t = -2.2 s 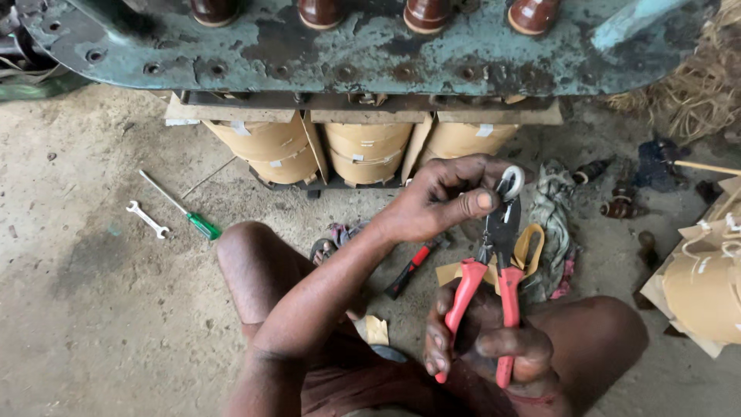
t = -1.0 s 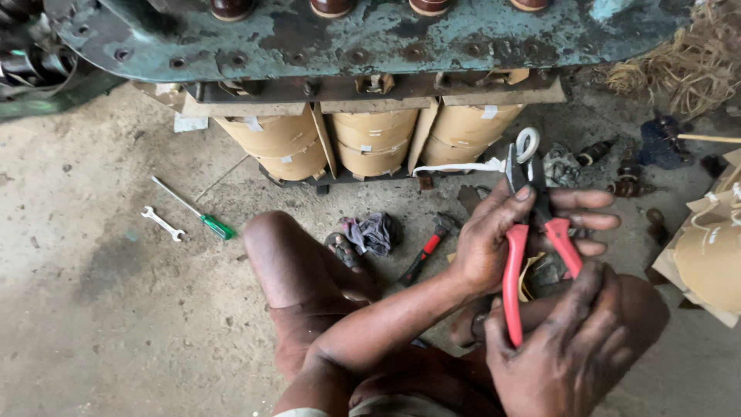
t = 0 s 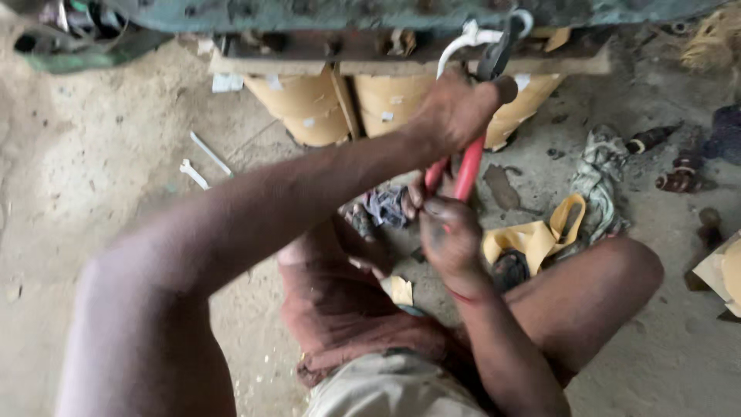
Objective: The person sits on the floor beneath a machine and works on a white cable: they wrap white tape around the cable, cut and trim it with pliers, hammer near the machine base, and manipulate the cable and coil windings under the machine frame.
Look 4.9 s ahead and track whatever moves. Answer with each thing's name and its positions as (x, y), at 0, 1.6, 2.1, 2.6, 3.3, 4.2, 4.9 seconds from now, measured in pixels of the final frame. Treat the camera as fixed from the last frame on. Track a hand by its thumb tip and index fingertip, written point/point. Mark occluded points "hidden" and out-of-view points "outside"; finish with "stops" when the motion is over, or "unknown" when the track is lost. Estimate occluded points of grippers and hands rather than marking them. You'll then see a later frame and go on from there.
red-handled pliers: (475, 116) (531, 99) (550, 109) (539, 127) (532, 107) (523, 119) (540, 162)
white cable with looped end: (469, 38) hidden hidden hidden hidden (443, 83) (487, 113)
left hand: (509, 89)/(473, 124) (432, 87)/(430, 87) unknown
right hand: (428, 203)/(434, 159) (562, 150)/(509, 130) (567, 136)/(526, 116) (551, 138)/(509, 119) (538, 137)/(496, 96) (535, 167)/(486, 127) (554, 217)/(500, 179)

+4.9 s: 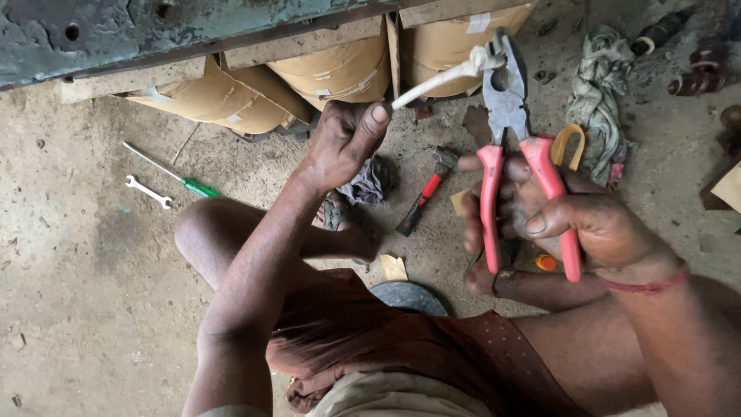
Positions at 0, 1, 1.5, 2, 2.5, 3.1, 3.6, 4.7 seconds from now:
red-handled pliers: (514, 151) (699, 75) (711, 51) (535, 95) (560, 82) (517, 86) (474, 140) (475, 76)
white cable with looped end: (434, 83) outside (532, 22) (462, 6) outside (443, 2) outside outside
left hand: (381, 109)/(366, 148) (507, 35)/(516, 31) (438, 99)/(438, 86) (424, 34)/(415, 35) (419, 20)/(413, 44) (421, 30)/(405, 18) (430, 23)/(422, 1) (438, 20)/(430, 3)
right hand: (539, 234)/(465, 176) (656, 163)/outside (631, 149)/(683, 84) (485, 151)/(542, 99) (500, 140)/(554, 88) (478, 134)/(526, 86) (467, 171)/(462, 142) (455, 130)/(503, 94)

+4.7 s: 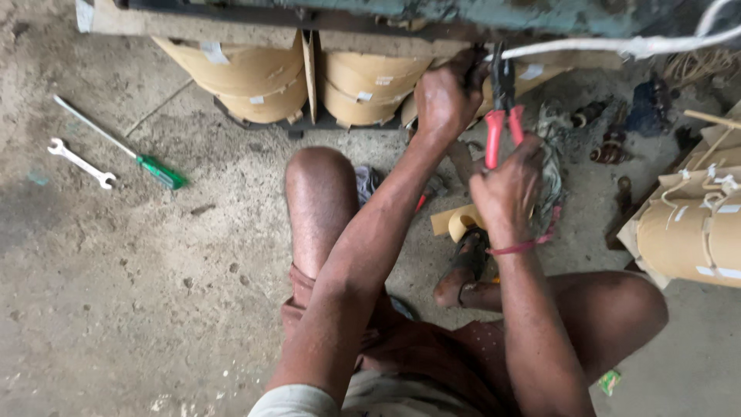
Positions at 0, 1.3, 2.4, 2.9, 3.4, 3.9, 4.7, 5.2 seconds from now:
red-handled pliers: (504, 116) (421, 102) (435, 115) (461, 118) (486, 120) (482, 128) (439, 182) (466, 139)
white cable with looped end: (562, 45) (516, 56) (509, 56) (514, 62) (518, 68) (518, 78) (532, 89) (548, 99)
left hand: (487, 64)/(481, 48) (455, 98)/(444, 112) (457, 77)/(439, 92) (472, 65)/(456, 60) (454, 80)/(444, 72) (460, 87)/(450, 76) (463, 89)/(469, 75) (452, 92)/(432, 69)
right hand: (476, 157)/(523, 135) (373, 133)/(413, 116) (413, 149)/(417, 140) (421, 120)/(416, 105) (469, 150)/(468, 140) (465, 159)/(466, 128) (441, 197)/(439, 189) (470, 161)/(460, 149)

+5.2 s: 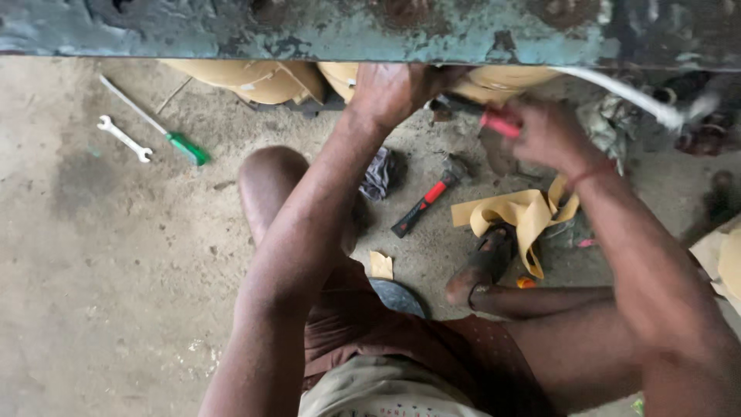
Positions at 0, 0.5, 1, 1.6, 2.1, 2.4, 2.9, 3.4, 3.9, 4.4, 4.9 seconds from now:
red-handled pliers: (492, 119) (502, 109) (516, 143) (553, 140) (559, 129) (555, 122) (565, 118) (594, 106) (581, 104) (565, 114) (610, 116)
white cable with looped end: (591, 76) (610, 68) (604, 52) (571, 43) (575, 45) (568, 42) (659, 63) (579, 51) (511, 41) (459, 33) (451, 62)
left hand: (462, 68)/(440, 38) (453, 64)/(439, 23) (451, 56)/(438, 3) (464, 29)/(447, 19) (462, 31)/(440, 29) (465, 32)/(450, 25) (470, 29)/(447, 32) (476, 29)/(453, 24) (467, 64)/(463, 66) (633, 49)/(582, 71) (655, 64)/(659, 76)
right hand: (495, 146)/(485, 132) (511, 146)/(519, 129) (502, 180)/(495, 173) (532, 195)/(527, 130) (528, 179)/(528, 128) (517, 166)/(516, 128) (517, 137)/(534, 131) (552, 137)/(566, 121) (556, 121)/(589, 91) (519, 137)/(555, 105) (564, 148)/(633, 110)

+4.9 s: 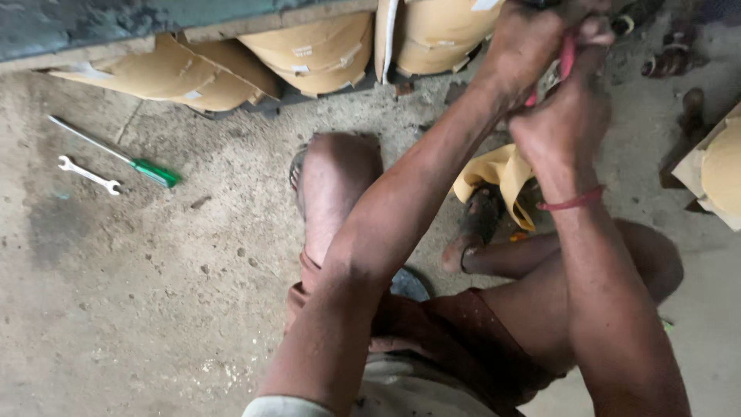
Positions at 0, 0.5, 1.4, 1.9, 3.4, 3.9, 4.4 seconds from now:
red-handled pliers: (558, 52) (545, 72) (556, 100) (558, 95) (532, 103) (548, 95) (552, 107)
white cable with looped end: (390, 29) (386, 58) hidden hidden outside (439, 3) (441, 11)
right hand: (521, 95)/(579, 41) (548, 99)/(523, 93) (537, 128)/(521, 125) (565, 96)/(537, 113) (548, 192)/(513, 132) (593, 186)/(546, 147) (593, 187)/(511, 194)

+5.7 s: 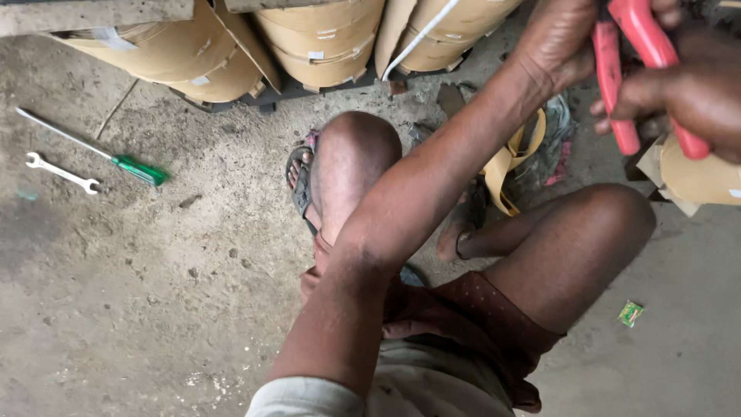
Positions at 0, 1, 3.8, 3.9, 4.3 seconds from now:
red-handled pliers: (625, 35) (566, 21) (429, 69) (438, 68) (555, 7)
white cable with looped end: (428, 25) outside hidden hidden (426, 21)
left hand: outside outside/(560, 11) unknown
right hand: (623, 106)/(607, 91) (568, 77)/(528, 53) (421, 45)/(425, 47) (425, 44)/(432, 48) (529, 113)/(481, 34)

